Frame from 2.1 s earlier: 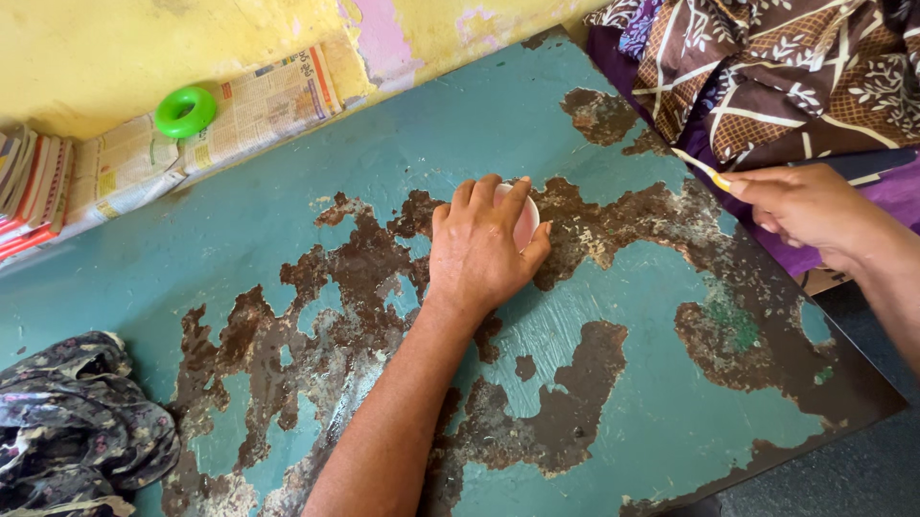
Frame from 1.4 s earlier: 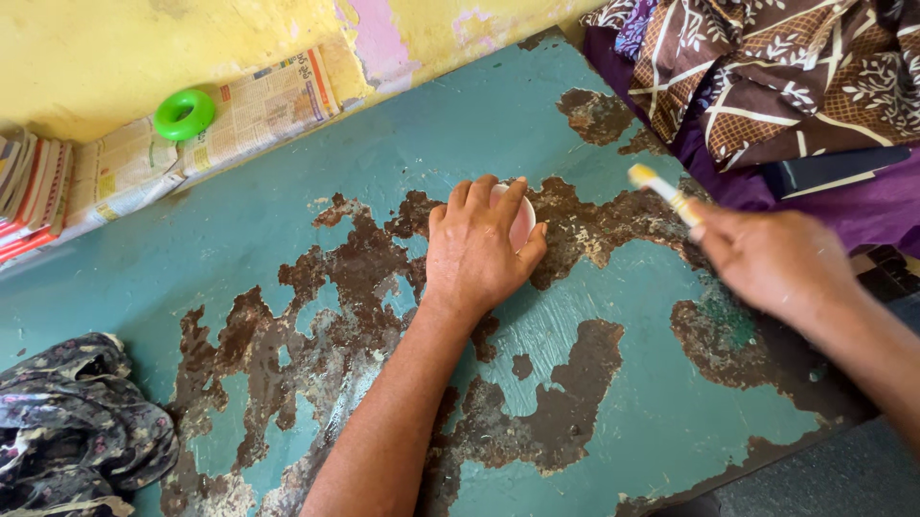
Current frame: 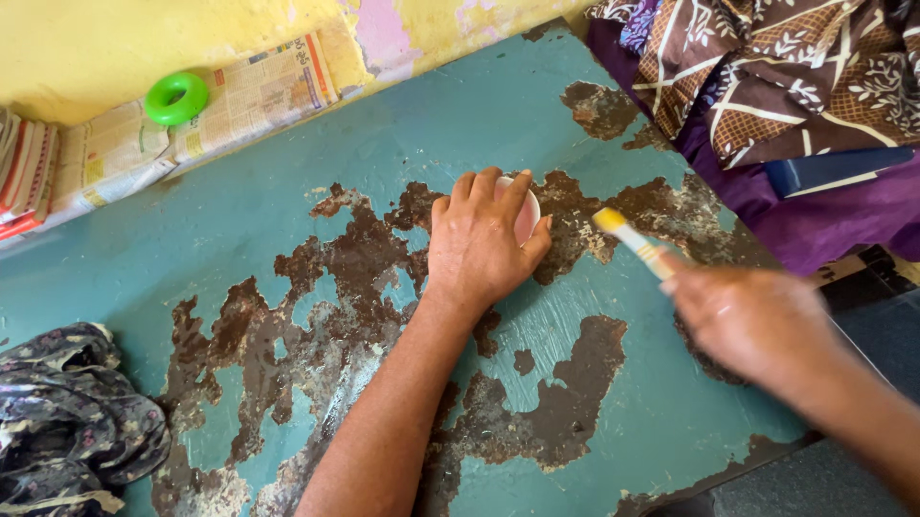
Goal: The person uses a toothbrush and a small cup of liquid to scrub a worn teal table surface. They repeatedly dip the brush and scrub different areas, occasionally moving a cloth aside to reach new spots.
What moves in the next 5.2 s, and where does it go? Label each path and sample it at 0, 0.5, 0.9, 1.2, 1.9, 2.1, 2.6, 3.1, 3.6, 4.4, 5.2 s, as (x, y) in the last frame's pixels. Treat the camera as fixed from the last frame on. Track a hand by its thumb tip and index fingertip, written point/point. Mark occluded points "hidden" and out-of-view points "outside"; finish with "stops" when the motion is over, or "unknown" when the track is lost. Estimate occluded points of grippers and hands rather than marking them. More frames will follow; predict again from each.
small white plastic cup: (510, 210) (505, 211) (515, 225) (536, 240) (538, 241) (546, 243) (574, 254) (613, 266) (624, 273) (649, 282) (653, 300)
yellow and white toothbrush: (647, 251) (611, 281) (718, 236) (733, 213) (739, 208) (779, 234) (725, 282) (751, 288) (802, 283) (768, 334) (850, 368)
left hand: (545, 224)/(524, 173) (541, 224)/(520, 173) (550, 240)/(534, 184) (573, 259)/(556, 198) (575, 261)/(561, 202) (579, 264)/(567, 204) (611, 278)/(602, 209) (650, 297)/(646, 225) (665, 305)/(664, 230) (693, 320)/(690, 236) (696, 344)/(701, 259)
right hand: (678, 288)/(666, 257) (648, 314)/(626, 281) (741, 277)/(730, 239) (753, 250)/(748, 226) (767, 229)/(750, 218) (808, 264)/(795, 248) (757, 322)/(747, 291) (779, 338)/(767, 296) (826, 315)/(821, 281) (803, 382)/(784, 333) (853, 454)/(835, 409)

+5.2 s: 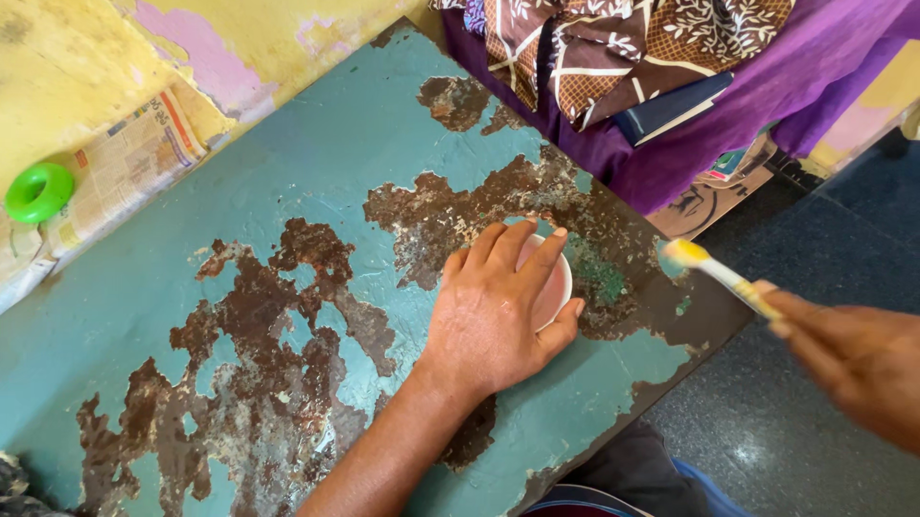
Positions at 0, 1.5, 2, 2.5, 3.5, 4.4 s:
small white plastic cup: (529, 281) (343, 332) (267, 354) (257, 353) (248, 350) (246, 352)
yellow and white toothbrush: (737, 286) (553, 247) (496, 229) (457, 257) (420, 220) (354, 238)
left hand: (576, 311)/(559, 232) (388, 340)/(349, 281) (310, 351)/(265, 302) (302, 351)/(258, 305) (297, 353)/(222, 311) (293, 353)/(218, 315)
right hand: (755, 363)/(735, 326) (589, 277)/(567, 258) (524, 253)/(505, 230) (490, 273)/(473, 251) (447, 232)/(438, 211) (384, 247)/(368, 229)

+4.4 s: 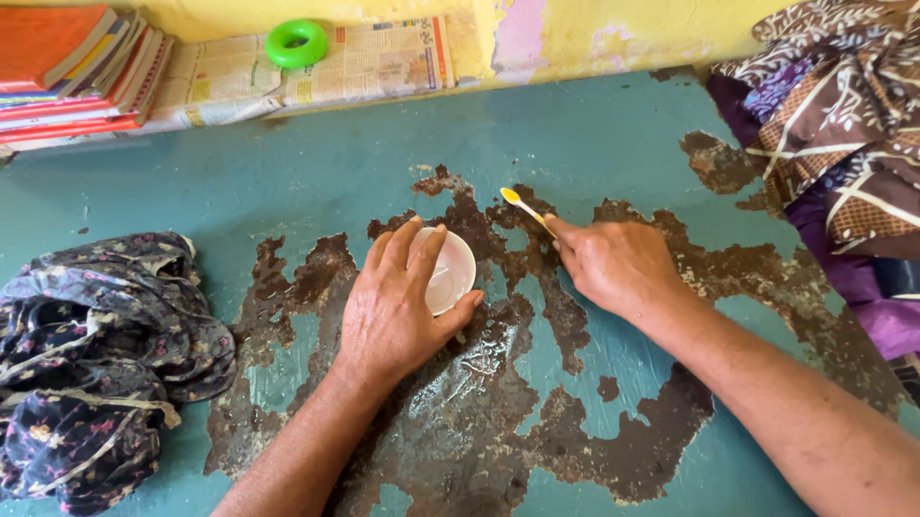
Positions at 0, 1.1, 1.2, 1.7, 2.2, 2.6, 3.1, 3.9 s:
small white plastic cup: (438, 269) (431, 258) (429, 260) (431, 254) (415, 247) (411, 247) (404, 242) (415, 251)
yellow and white toothbrush: (542, 221) (575, 200) (570, 209) (557, 223) (527, 241) (536, 235) (501, 259) (547, 218)
left hand: (473, 294)/(437, 223) (469, 287)/(423, 219) (467, 286)/(424, 219) (467, 282)/(425, 217) (451, 273)/(406, 211) (447, 270)/(402, 210) (440, 267)/(393, 208) (451, 275)/(408, 213)
right hand: (567, 245)/(556, 221) (589, 232)/(586, 210) (587, 236)/(583, 213) (575, 250)/(569, 225) (549, 271)/(538, 246) (558, 257)/(545, 239) (527, 284)/(512, 259) (566, 246)/(555, 221)

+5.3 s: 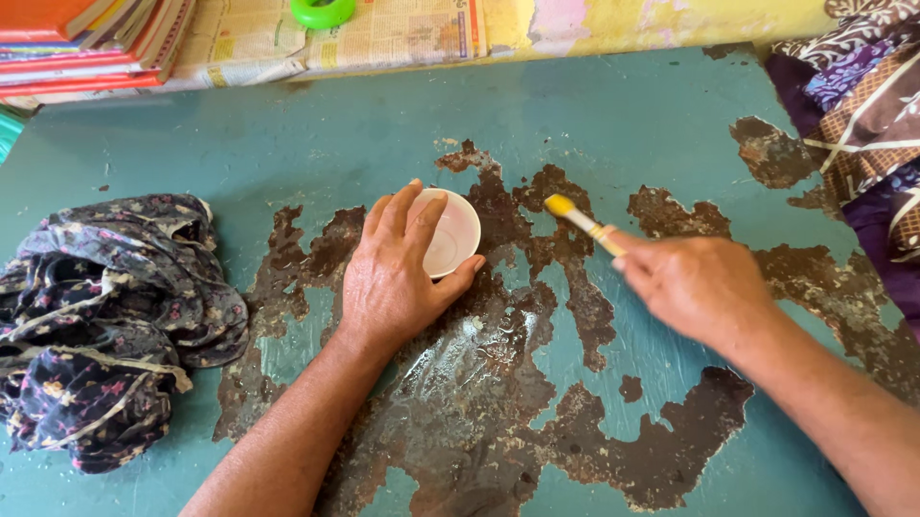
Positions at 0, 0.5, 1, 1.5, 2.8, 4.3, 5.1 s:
small white plastic cup: (440, 233) (442, 229) (440, 230) (441, 230) (451, 233) (498, 206) (507, 204)
yellow and white toothbrush: (597, 233) (573, 247) (579, 251) (581, 263) (589, 276) (594, 240) (631, 220)
left hand: (475, 262)/(439, 196) (477, 260)/(439, 197) (477, 260)/(440, 199) (477, 260)/(439, 197) (484, 264)/(450, 199) (532, 234)/(501, 167) (539, 229)/(507, 166)
right hand: (616, 262)/(603, 242) (600, 274)/(585, 251) (620, 280)/(599, 258) (624, 288)/(611, 275) (630, 298)/(611, 282) (626, 267)/(607, 247) (663, 243)/(645, 225)

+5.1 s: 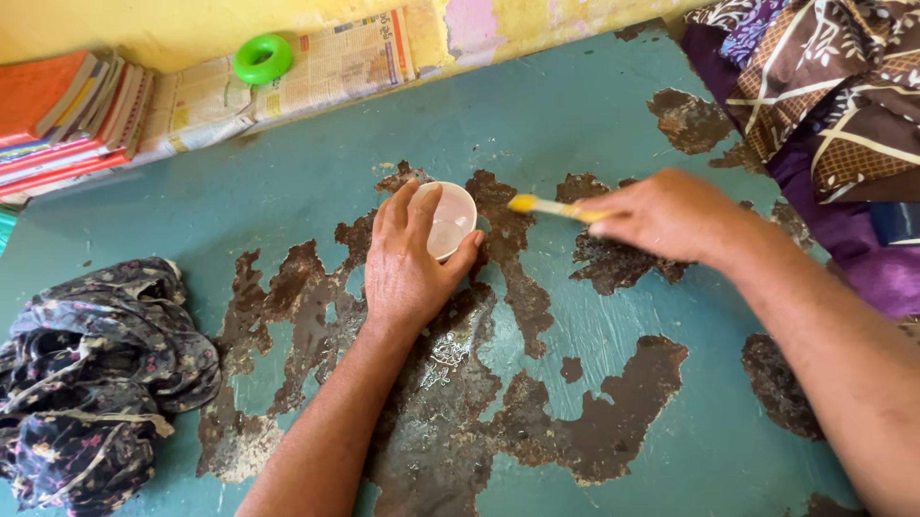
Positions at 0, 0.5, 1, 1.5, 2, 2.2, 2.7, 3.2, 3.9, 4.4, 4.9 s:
small white plastic cup: (441, 220) (442, 219) (431, 216) (403, 211) (404, 206) (405, 207) (404, 205) (409, 206) (410, 207) (369, 200) (339, 203)
yellow and white toothbrush: (571, 213) (582, 217) (547, 219) (500, 224) (493, 204) (538, 140) (531, 147) (527, 167) (493, 193) (464, 213) (444, 235)
left hand: (476, 237)/(434, 185) (476, 238)/(434, 187) (468, 230)/(420, 181) (444, 217)/(390, 177) (445, 215)/(389, 175) (445, 215)/(391, 175) (445, 215)/(393, 174) (448, 216)/(398, 175) (450, 219)/(399, 178) (407, 202)/(354, 173) (378, 201)/(323, 180)
right hand: (603, 229)/(586, 215) (612, 232)/(594, 216) (573, 242)/(563, 226) (510, 241)/(500, 220) (515, 223)/(507, 209) (543, 154)/(540, 134) (543, 170)/(546, 158) (547, 191)/(544, 175) (516, 211)/(511, 196) (486, 231)/(475, 212) (469, 254)/(460, 235)

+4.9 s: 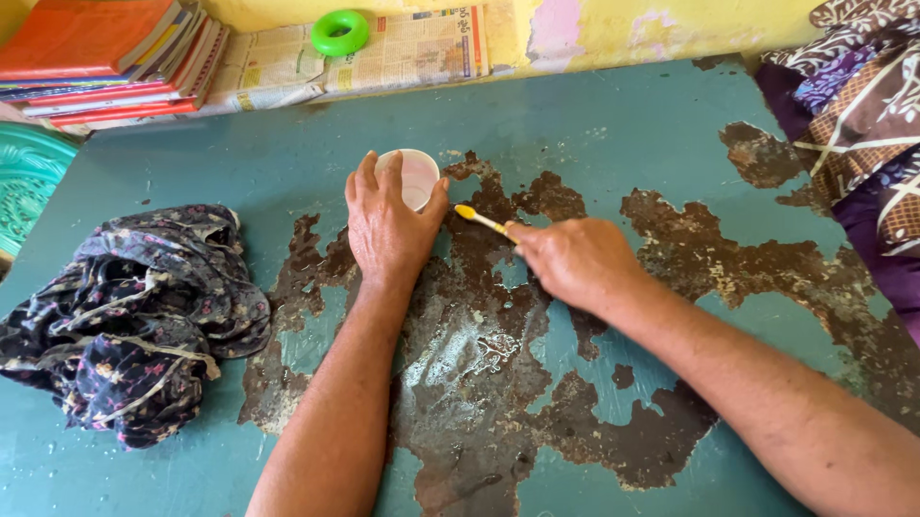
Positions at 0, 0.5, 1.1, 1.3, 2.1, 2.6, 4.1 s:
small white plastic cup: (407, 181) (406, 183) (406, 177) (394, 178) (345, 192) stops
yellow and white toothbrush: (500, 228) (497, 232) (535, 194) (498, 230) (500, 206) (445, 225) (480, 197)
left hand: (445, 186)/(394, 156) (444, 185)/(395, 157) (443, 180)/(393, 152) (430, 178)/(381, 152) (382, 201)/(333, 168) (386, 201)/(338, 166) (389, 202)/(344, 165)
right hand: (523, 250)/(515, 231) (519, 252)/(512, 233) (550, 219)/(545, 208) (519, 251)/(512, 233) (516, 225)/(504, 210) (464, 240)/(454, 226) (496, 213)/(485, 203)

